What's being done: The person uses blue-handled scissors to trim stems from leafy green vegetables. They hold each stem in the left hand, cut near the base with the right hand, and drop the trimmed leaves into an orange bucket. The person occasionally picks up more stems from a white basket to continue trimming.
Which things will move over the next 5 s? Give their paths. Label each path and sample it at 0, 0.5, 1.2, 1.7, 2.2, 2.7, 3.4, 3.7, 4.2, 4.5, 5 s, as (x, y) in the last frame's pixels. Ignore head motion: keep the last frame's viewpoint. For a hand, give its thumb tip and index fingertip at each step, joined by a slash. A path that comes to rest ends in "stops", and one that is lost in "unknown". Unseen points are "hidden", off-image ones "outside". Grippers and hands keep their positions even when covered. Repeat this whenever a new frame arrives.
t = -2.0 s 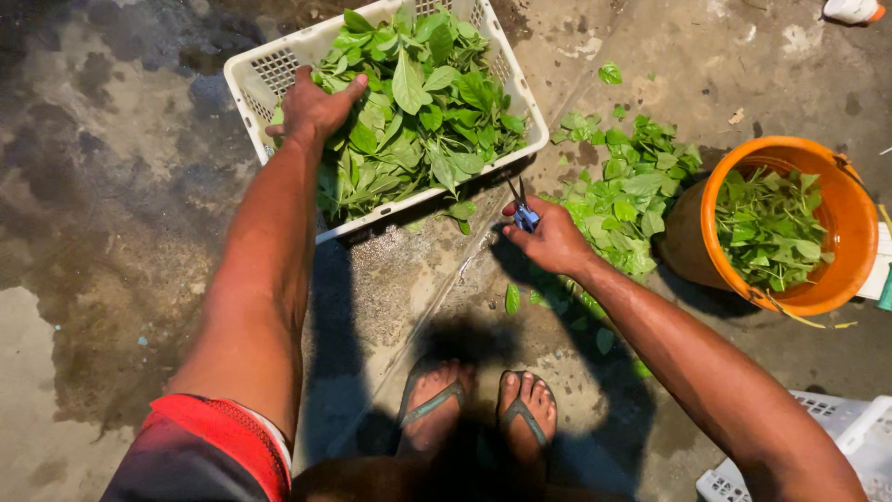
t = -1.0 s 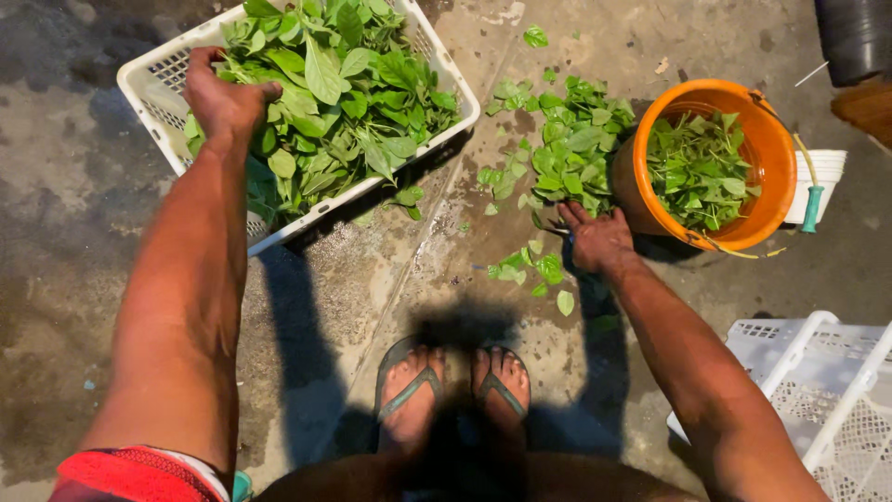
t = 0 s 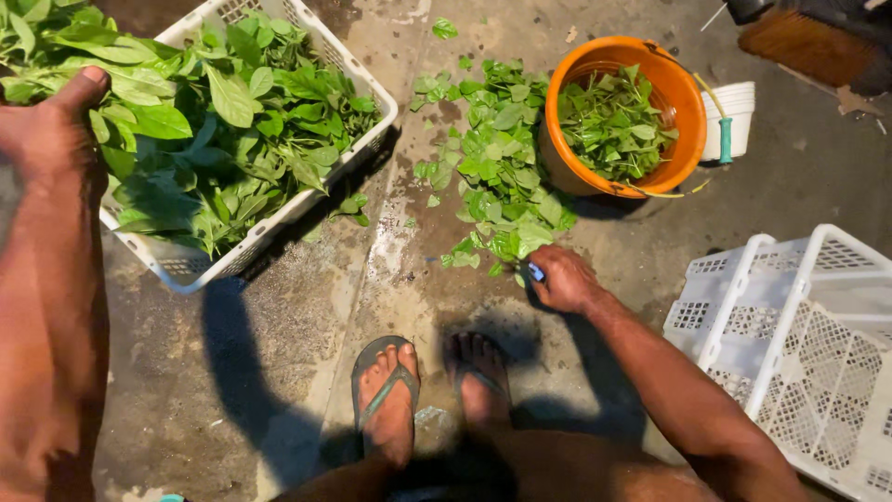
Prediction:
blue-handled scissors: (534, 271) (511, 228) (508, 218) (533, 173) (543, 221) (540, 252) (545, 269) (554, 268) (559, 274) (573, 257) (564, 221)
bunch of leafy green stems: (86, 77) (254, 89) (418, 228) (456, 251) (495, 289) (527, 307) stops
pile of loose green leaves: (499, 160) (505, 147) (529, 134) (542, 127) (588, 157) stops
left hand: (102, 84)/(41, 46) (249, 102)/(198, 49) (405, 232)/(388, 186) (441, 246)/(426, 204) (454, 276)/(440, 229) (488, 267)/(485, 248) (516, 266)/(514, 250) (511, 253)/(512, 246) (484, 236)/(483, 236) (499, 198)/(502, 198) (511, 188)/(514, 187)
right hand: (537, 281)/(533, 268) (510, 236)/(507, 225) (499, 229)/(497, 223) (520, 181)/(521, 176) (529, 228)/(532, 223) (542, 269)/(532, 254) (540, 283)/(534, 274) (546, 276)/(542, 273) (553, 284)/(552, 276) (565, 265)/(560, 258) (550, 237)/(559, 213)

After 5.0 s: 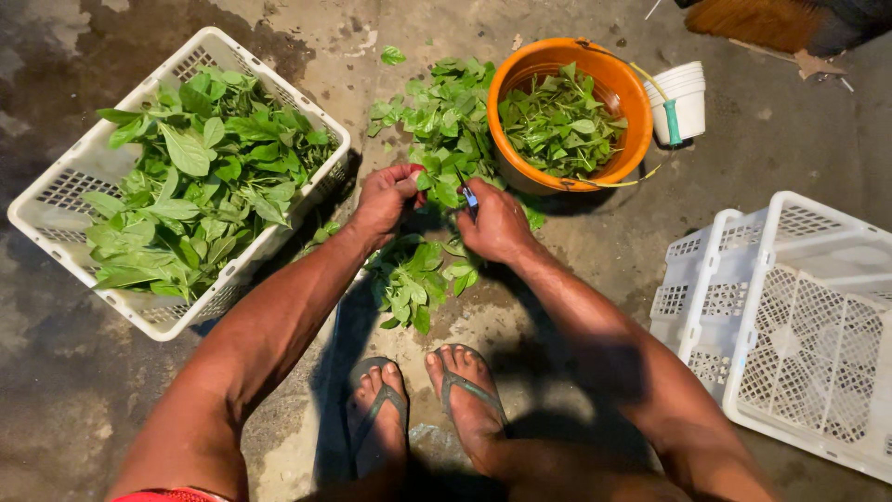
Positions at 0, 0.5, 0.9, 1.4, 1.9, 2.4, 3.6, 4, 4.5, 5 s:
blue-handled scissors: (470, 198) (473, 196) (478, 191) (485, 186) (469, 189) (464, 206) (539, 198) (474, 226) (490, 207) (474, 215)
leafy green sprig: hidden hidden hidden hidden hidden hidden hidden (452, 237) (454, 185) (441, 179)
left hand: (423, 178)/(427, 176) (418, 172)/(423, 176) (416, 170)/(423, 176) (418, 170)/(424, 176) (420, 169)/(426, 178) (418, 164)/(428, 169) (436, 219)/(435, 212) (438, 242)/(437, 240) (460, 213)/(464, 207) (429, 191)/(427, 181)
right hand: (460, 215)/(465, 191) (459, 213)/(464, 190) (465, 207)/(470, 187) (476, 194)/(480, 181) (471, 193)/(463, 167) (444, 224)/(448, 199) (514, 193)/(524, 179) (464, 237)/(475, 235) (471, 206)/(466, 201) (461, 237)/(466, 216)

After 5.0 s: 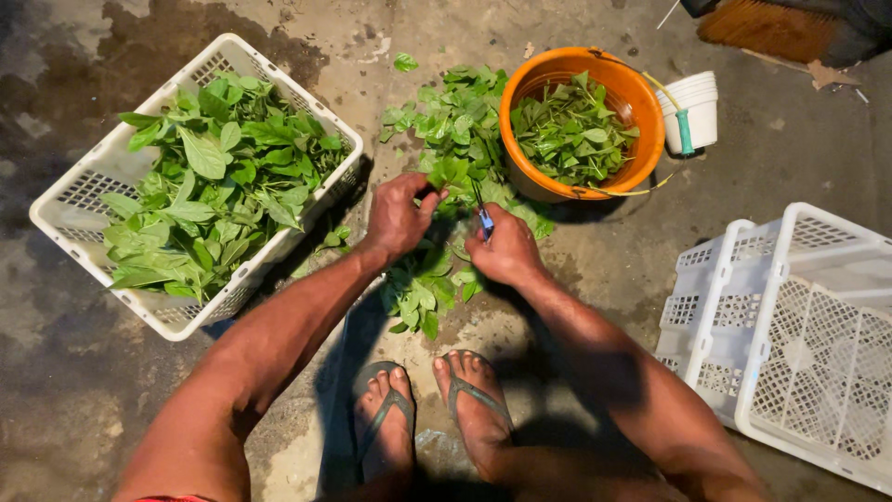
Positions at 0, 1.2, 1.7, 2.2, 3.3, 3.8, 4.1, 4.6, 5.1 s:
blue-handled scissors: (485, 219) (485, 207) (492, 198) (484, 196) (594, 181) (498, 254) (498, 254) (521, 221) (501, 222)
leafy green sprig: (453, 183) (462, 190) (458, 190) (456, 191) (583, 138) hidden hidden hidden hidden
leafy green sprig: hidden (473, 273) (473, 273) (473, 273) (473, 273) (473, 273) (473, 264) (495, 206) (471, 193)
left hand: (441, 195)/(439, 185) (435, 189)/(437, 178) (433, 185)/(432, 174) (434, 191)/(436, 181) (451, 212)/(455, 189) (440, 228)/(441, 217) (442, 236)/(443, 225) (462, 248)/(461, 236) (469, 202)/(468, 206)
right hand: (472, 240)/(477, 219) (479, 233)/(485, 210) (486, 225)/(491, 196) (478, 216)/(482, 204) (560, 174)/(568, 163) (501, 263)/(501, 258) (493, 264)/(498, 259) (499, 226)/(495, 222) (477, 228)/(477, 213)

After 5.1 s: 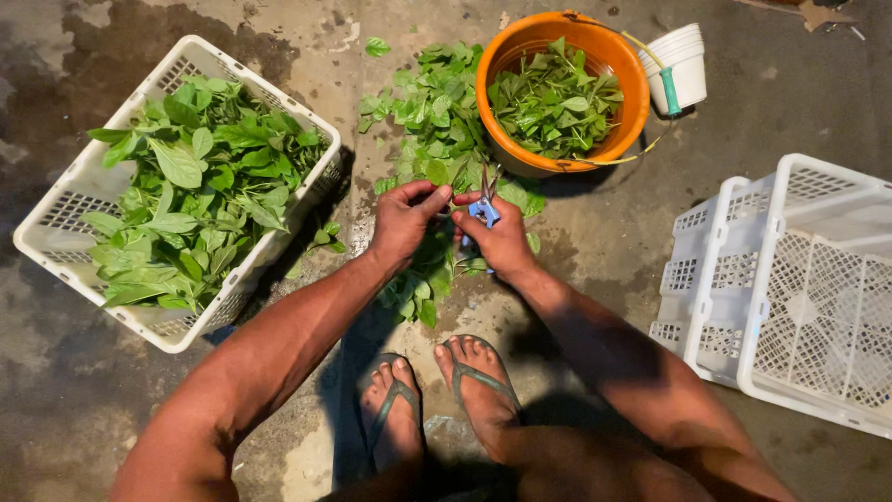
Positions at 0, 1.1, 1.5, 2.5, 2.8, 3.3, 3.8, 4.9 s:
blue-handled scissors: (484, 209) (505, 203) (563, 160) (489, 219) (492, 211) (511, 209) (487, 202) (497, 194)
leafy green sprig: (449, 181) (477, 192) (515, 149) hidden hidden hidden hidden hidden
leafy green sprig: hidden (471, 262) (471, 262) (442, 225) (451, 204) (443, 185) (456, 173) (461, 180)
left hand: (448, 192)/(448, 195) (461, 206)/(457, 209) (452, 185)/(452, 185) (447, 247)/(446, 251) (443, 228)/(452, 234) (439, 210)/(443, 212) (440, 197)/(448, 206) (451, 202)/(453, 209)
right hand: (459, 217)/(458, 202) (500, 219)/(497, 202) (530, 158)/(534, 152) (482, 224)/(491, 221) (481, 212)/(488, 207) (492, 214)/(499, 183) (486, 213)/(479, 190) (482, 196)/(492, 184)

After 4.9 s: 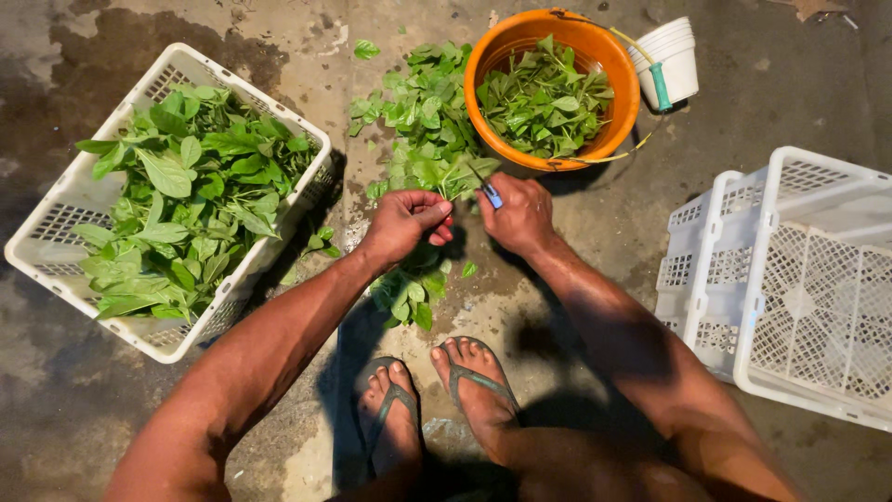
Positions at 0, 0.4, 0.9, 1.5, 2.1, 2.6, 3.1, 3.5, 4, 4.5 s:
blue-handled scissors: (492, 195) (494, 195) (496, 199) (495, 201) (499, 202) (480, 218) (479, 220) (482, 217) (505, 187) (554, 179)
left hand: (446, 205)/(449, 212) (438, 202)/(433, 202) (435, 202)/(432, 201) (432, 208)/(429, 206) (429, 209)/(431, 204) (434, 213)/(436, 208) (432, 215)/(435, 209) (436, 218)/(440, 212) (431, 213)/(436, 206) (369, 268)/(363, 262)
right hand: (477, 198)/(487, 185) (480, 216)/(483, 181) (475, 208)/(487, 197) (480, 220)/(488, 207) (493, 224)/(497, 210) (475, 245)/(478, 222) (474, 247)/(478, 225) (478, 239)/(487, 223) (480, 192)/(483, 193) (534, 166)/(529, 164)

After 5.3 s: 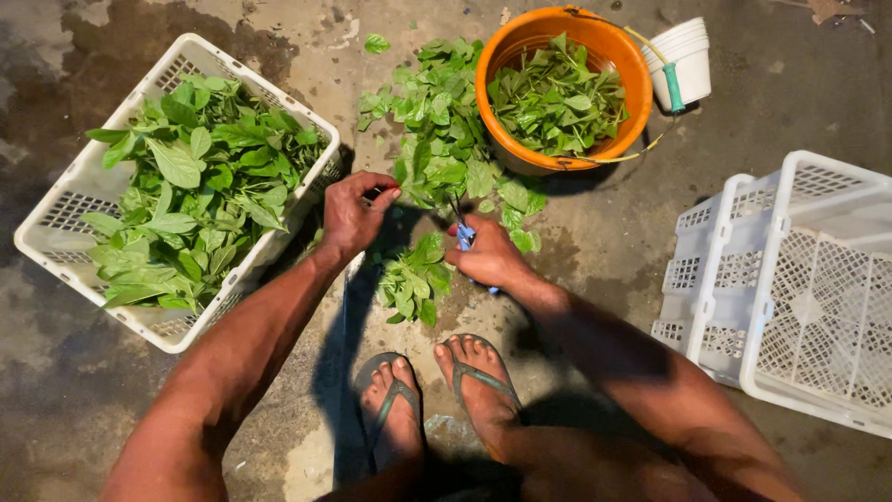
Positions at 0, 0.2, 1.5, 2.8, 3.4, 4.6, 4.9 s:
blue-handled scissors: (464, 234) (466, 218) (485, 195) (492, 211) (482, 221) (490, 224) (495, 204)
leafy green sprig: (429, 176) (440, 183) (446, 191) (456, 210) (451, 210) (451, 223) (448, 219)
left hand: (398, 192)/(393, 183) (406, 191)/(403, 181) (416, 209)/(419, 200) (426, 215)/(434, 222) (420, 231)/(424, 238) (421, 234)/(420, 243) (420, 219)/(422, 232)
right hand: (452, 253)/(454, 234) (451, 239)/(457, 219) (483, 213)/(484, 197) (491, 225)/(492, 210) (481, 233)/(470, 206) (481, 235)/(478, 222) (472, 216)/(468, 215)

